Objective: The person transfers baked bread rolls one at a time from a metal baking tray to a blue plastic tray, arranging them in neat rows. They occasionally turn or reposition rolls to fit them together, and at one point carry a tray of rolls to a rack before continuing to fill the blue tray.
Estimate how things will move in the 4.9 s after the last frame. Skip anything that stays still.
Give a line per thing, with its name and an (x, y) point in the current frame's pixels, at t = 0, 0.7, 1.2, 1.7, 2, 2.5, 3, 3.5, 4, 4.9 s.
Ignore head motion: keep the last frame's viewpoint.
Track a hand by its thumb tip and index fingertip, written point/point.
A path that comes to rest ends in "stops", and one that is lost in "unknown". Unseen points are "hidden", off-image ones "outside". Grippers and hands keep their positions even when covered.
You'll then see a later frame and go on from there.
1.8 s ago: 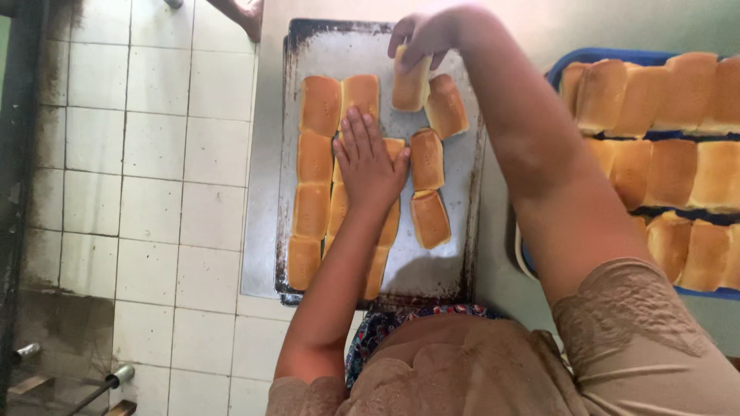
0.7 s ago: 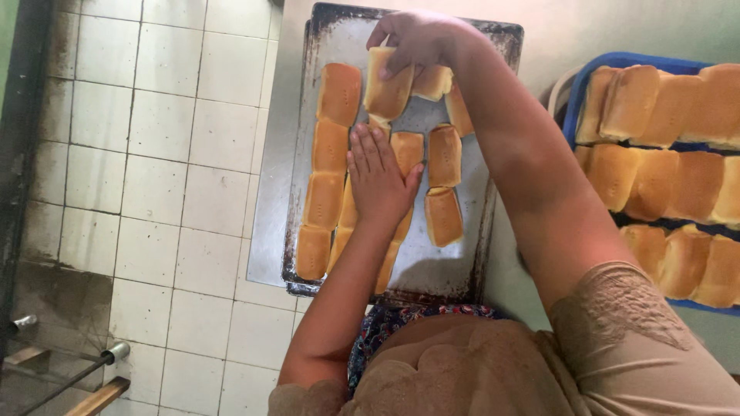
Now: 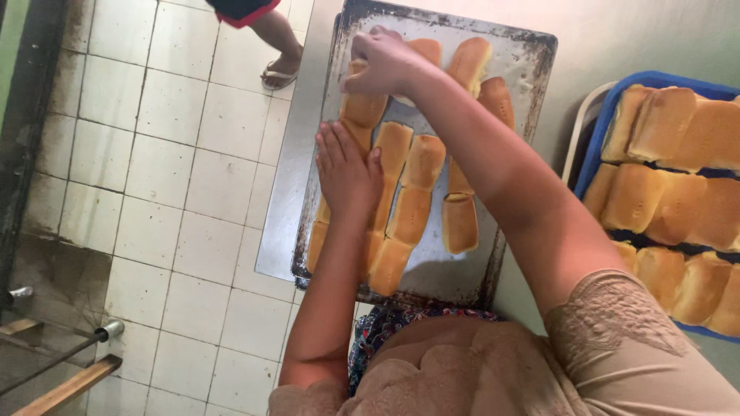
golden bread roll: (364, 95) (369, 85) (369, 69) (369, 75) stops
golden bread roll: (355, 141) (355, 141) (355, 141) (348, 163) (340, 162) (348, 157) (354, 131) (355, 119) stops
golden bread roll: (327, 205) (327, 205) (327, 205) (327, 205) (327, 205) (327, 205) (327, 205) (340, 209) (332, 211) (339, 191)
left hand: (377, 151)/(334, 123) (375, 148)/(340, 120) (378, 151)/(335, 122) (366, 183)/(324, 160) (366, 178)/(322, 157) (370, 180)/(333, 158) (370, 180)/(330, 156) (363, 219)/(306, 188) (358, 217)/(308, 192) (354, 232)/(327, 209)
right hand: (346, 93)/(358, 60) (357, 69)/(357, 38) (363, 70)/(356, 40) (334, 154)/(345, 133) (347, 165)/(332, 145) (376, 168)/(340, 148) (366, 146)/(348, 138) (352, 199)/(329, 185) (345, 215)/(335, 198) (345, 182)/(326, 168)

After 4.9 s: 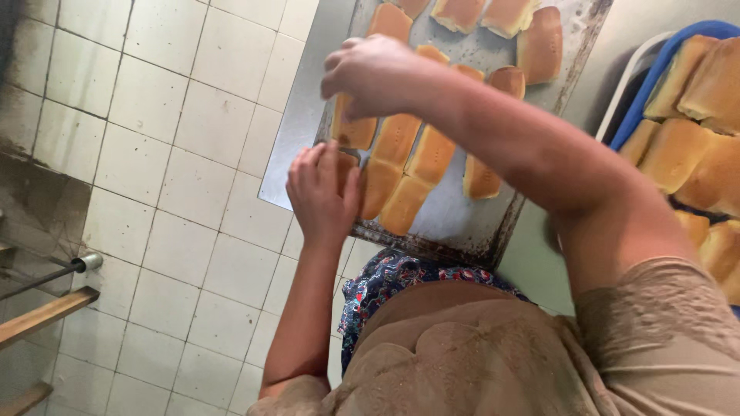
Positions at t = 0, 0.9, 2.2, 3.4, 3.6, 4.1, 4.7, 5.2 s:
golden bread roll: (427, 64) (422, 87) (415, 71) (416, 59) stops
left hand: (361, 173)/(336, 143) (430, 134)/(375, 81) (416, 133)/(366, 85) (438, 177)/(427, 140) (396, 181)/(375, 145) (401, 181)/(351, 140) (394, 178)/(352, 142) (413, 201)/(387, 165)
right hand: (358, 116)/(338, 98) (412, 100)/(407, 46) (419, 64)/(416, 29) (453, 74)/(456, 40) (419, 89)/(413, 70) (402, 164)/(385, 131) (413, 145)/(386, 128) (414, 135)/(390, 119)

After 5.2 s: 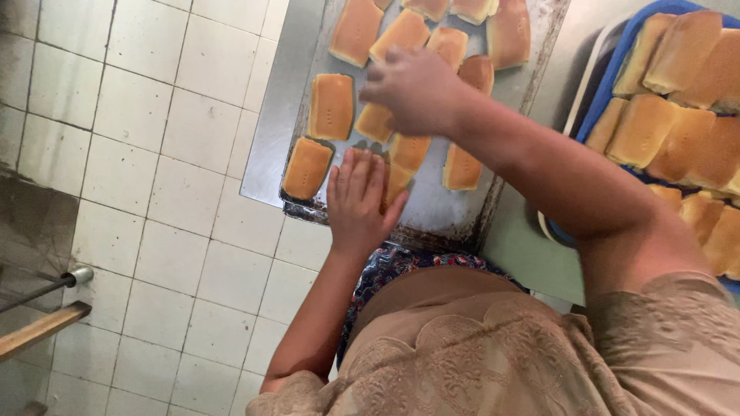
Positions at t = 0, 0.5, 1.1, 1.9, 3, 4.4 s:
golden bread roll: (409, 148) (418, 147) (432, 135) (447, 131) stops
golden bread roll: (361, 177) (359, 176) (359, 176) (375, 195) outside outside
golden bread roll: (394, 187) (394, 187) (394, 187) (417, 205) outside outside
left hand: (404, 191)/(375, 155) (396, 199)/(372, 159) (397, 197)/(369, 158) (375, 199)/(373, 176) (684, 185)/(686, 162) outside/(739, 99)
right hand: (401, 125)/(376, 111) (417, 183)/(400, 155) (434, 157)/(415, 142) (402, 221)/(390, 167) outside outside

